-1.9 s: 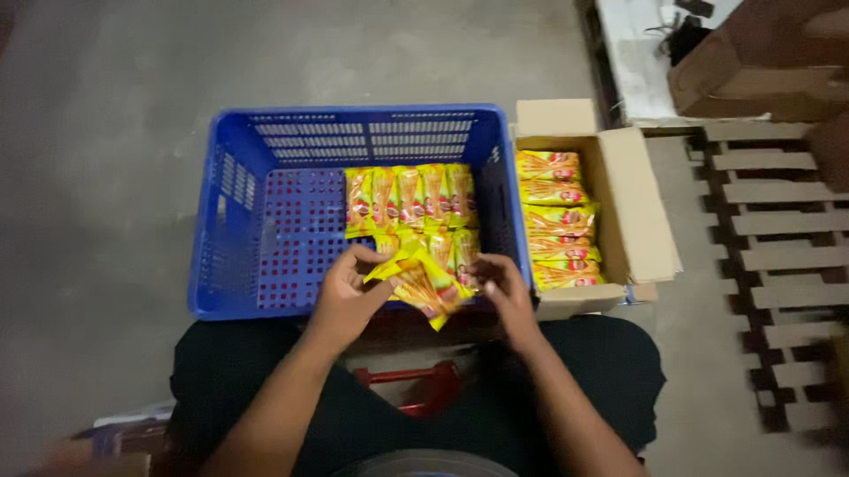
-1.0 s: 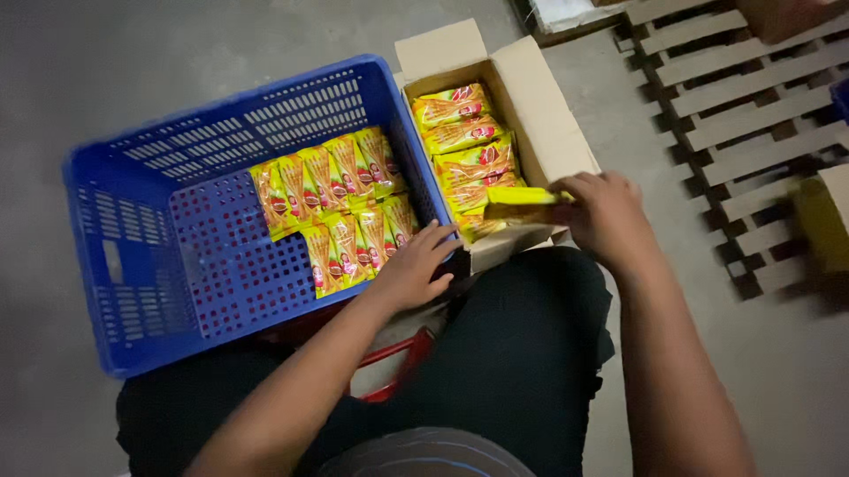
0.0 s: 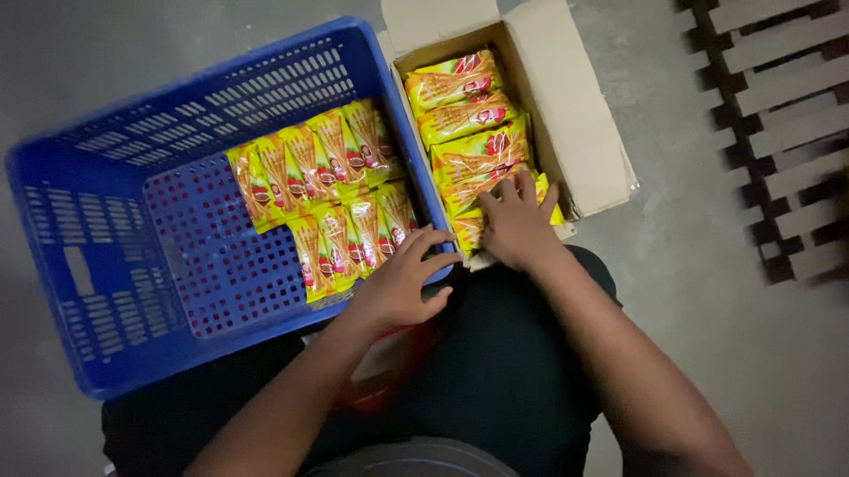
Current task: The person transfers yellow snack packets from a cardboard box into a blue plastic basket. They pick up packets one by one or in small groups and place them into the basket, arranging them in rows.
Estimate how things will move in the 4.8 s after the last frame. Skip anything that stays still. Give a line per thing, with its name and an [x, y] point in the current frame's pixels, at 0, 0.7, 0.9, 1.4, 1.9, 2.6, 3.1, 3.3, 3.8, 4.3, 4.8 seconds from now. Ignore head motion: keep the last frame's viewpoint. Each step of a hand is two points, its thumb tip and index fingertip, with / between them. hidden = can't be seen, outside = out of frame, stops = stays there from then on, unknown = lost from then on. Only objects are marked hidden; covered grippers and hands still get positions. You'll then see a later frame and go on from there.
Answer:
yellow snack packet: [251, 187] [251, 187] [251, 187] [251, 187] [251, 187] [251, 187] [271, 181] [269, 184] [215, 226] [365, 302] [485, 291]
left hand: [448, 291]/[459, 260] [448, 290]/[457, 260] [447, 291]/[457, 261] [433, 279]/[436, 258] [269, 296]/[274, 283] [222, 197]/[217, 208] [277, 198]/[268, 208] [268, 202]/[264, 209] [205, 265]/[193, 251] [341, 343]/[334, 315] [429, 330]/[438, 295]
right hand: [488, 228]/[483, 211] [461, 247]/[485, 190] [464, 247]/[486, 192] [505, 233]/[501, 217] [399, 292]/[383, 277] [418, 271]/[407, 268] [428, 276]/[413, 274] [415, 277]/[404, 273] [391, 269]/[384, 264] [383, 301]/[391, 269] [492, 313]/[500, 272]

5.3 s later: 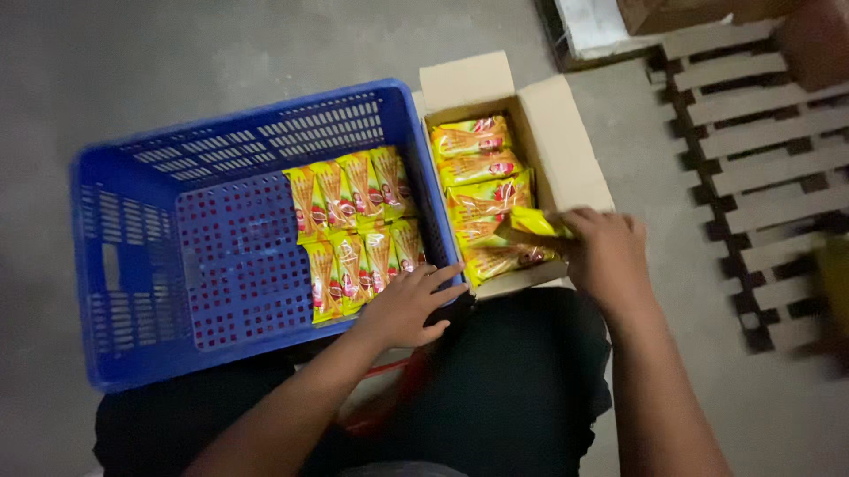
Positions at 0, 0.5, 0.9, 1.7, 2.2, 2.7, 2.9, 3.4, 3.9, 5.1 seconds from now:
yellow snack packet: [537, 225] [488, 219] [487, 224] [489, 223] [494, 218] stops
left hand: [444, 324]/[466, 287] [448, 322]/[468, 283] [447, 321]/[467, 283] [449, 322]/[465, 285] [449, 320]/[465, 285] [450, 321]/[468, 283] [449, 320]/[466, 284] [448, 323]/[466, 285] [447, 313]/[450, 283] [308, 233]/[304, 233]
right hand: [566, 250]/[552, 219] [500, 222]/[487, 210] [492, 226]/[482, 222] [463, 225]/[504, 196] [490, 268]/[525, 224] [512, 282]/[507, 263] [505, 294]/[498, 271] [480, 241]/[494, 204] [481, 252]/[488, 217] [407, 301]/[401, 297]

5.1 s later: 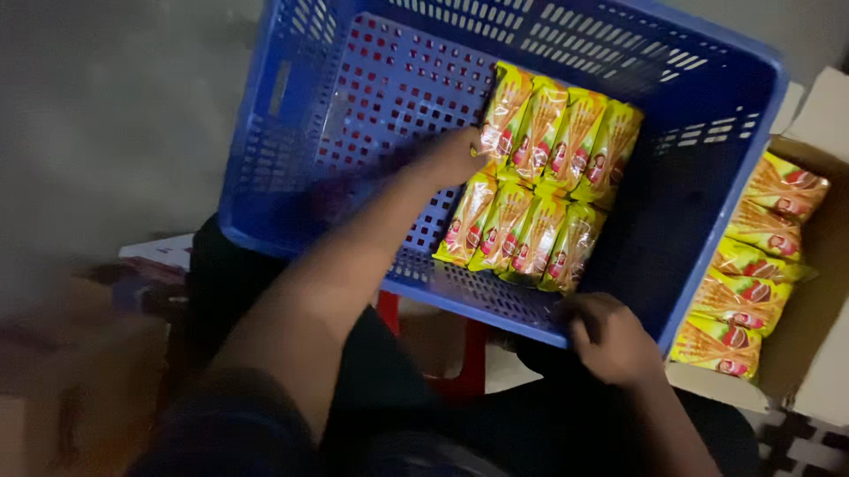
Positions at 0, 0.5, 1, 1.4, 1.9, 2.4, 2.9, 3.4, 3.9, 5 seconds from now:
yellow snack packet: [505, 115] [505, 115] [505, 115] [505, 115] [505, 115] [505, 115] [505, 115] [499, 116] [499, 136] [816, 455]
left hand: [489, 157]/[479, 150] [455, 207]/[466, 162] [506, 150]/[515, 102] [531, 164]/[551, 135] [566, 204]/[590, 154] [580, 219]/[604, 160] [553, 190]/[551, 131] [496, 131]/[478, 133] [476, 157]/[474, 149] [627, 389]/[662, 357]
right hand: [573, 319]/[560, 303] [576, 330]/[559, 313] [574, 329]/[559, 315] [572, 332]/[556, 313] [572, 328]/[574, 331] [573, 326]/[570, 325] [572, 324]/[574, 328] [572, 322]/[572, 325] [574, 311]/[568, 296] outside/[820, 450]

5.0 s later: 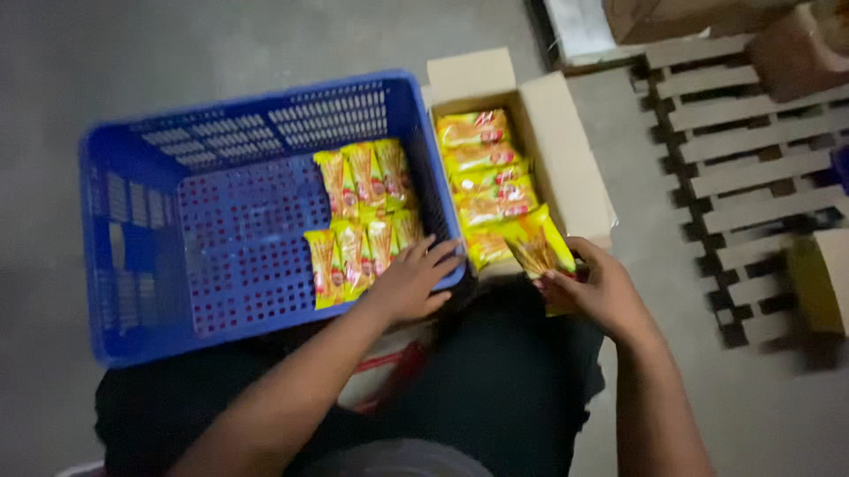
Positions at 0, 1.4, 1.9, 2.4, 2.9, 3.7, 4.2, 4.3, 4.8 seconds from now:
yellow snack packet: [540, 252] [479, 172] [485, 176] [479, 184] [491, 178] stops
left hand: [449, 297]/[456, 262] [449, 295]/[473, 264] [449, 296]/[472, 265] [450, 298]/[472, 267] [450, 297]/[472, 267] [305, 271]/[308, 267] [308, 242]/[285, 252] [309, 239]/[308, 233] [320, 239]/[305, 240]
right hand: [546, 279]/[552, 249] [455, 177]/[476, 176] [452, 193]/[469, 152] [454, 192]/[502, 154] [483, 218]/[503, 177] [407, 281]/[400, 268] [419, 283]/[419, 284] [424, 283]/[421, 279] [431, 290]/[426, 285]

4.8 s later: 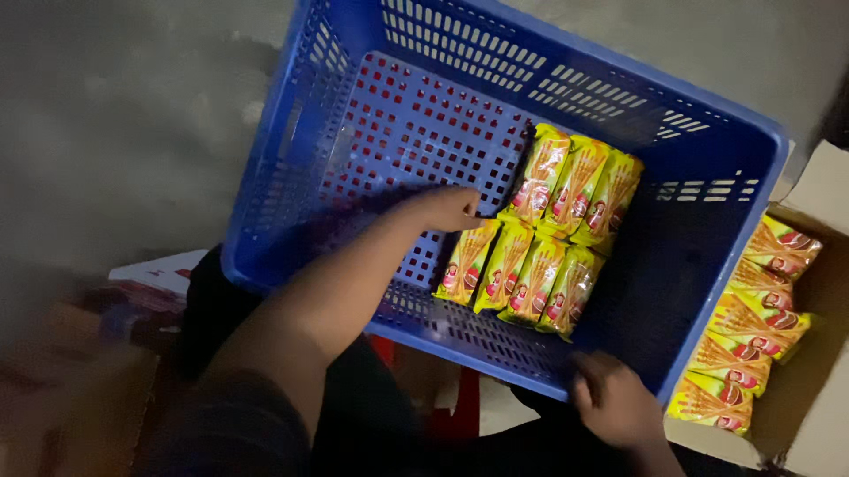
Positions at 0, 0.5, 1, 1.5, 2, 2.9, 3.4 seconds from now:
yellow snack packet: [467, 260] [474, 238] [557, 387] outside outside [807, 306] [796, 312]
left hand: [483, 224]/[467, 216] [477, 219]/[470, 220] [503, 356]/[495, 345] [620, 451]/[617, 434] [572, 436]/[575, 388] [573, 426]/[575, 386] [566, 424]/[567, 383]
right hand: [577, 381]/[568, 361] [576, 378]/[567, 352] [609, 416]/[624, 389] outside outside [771, 287]/[800, 259] [728, 294]/[784, 268]

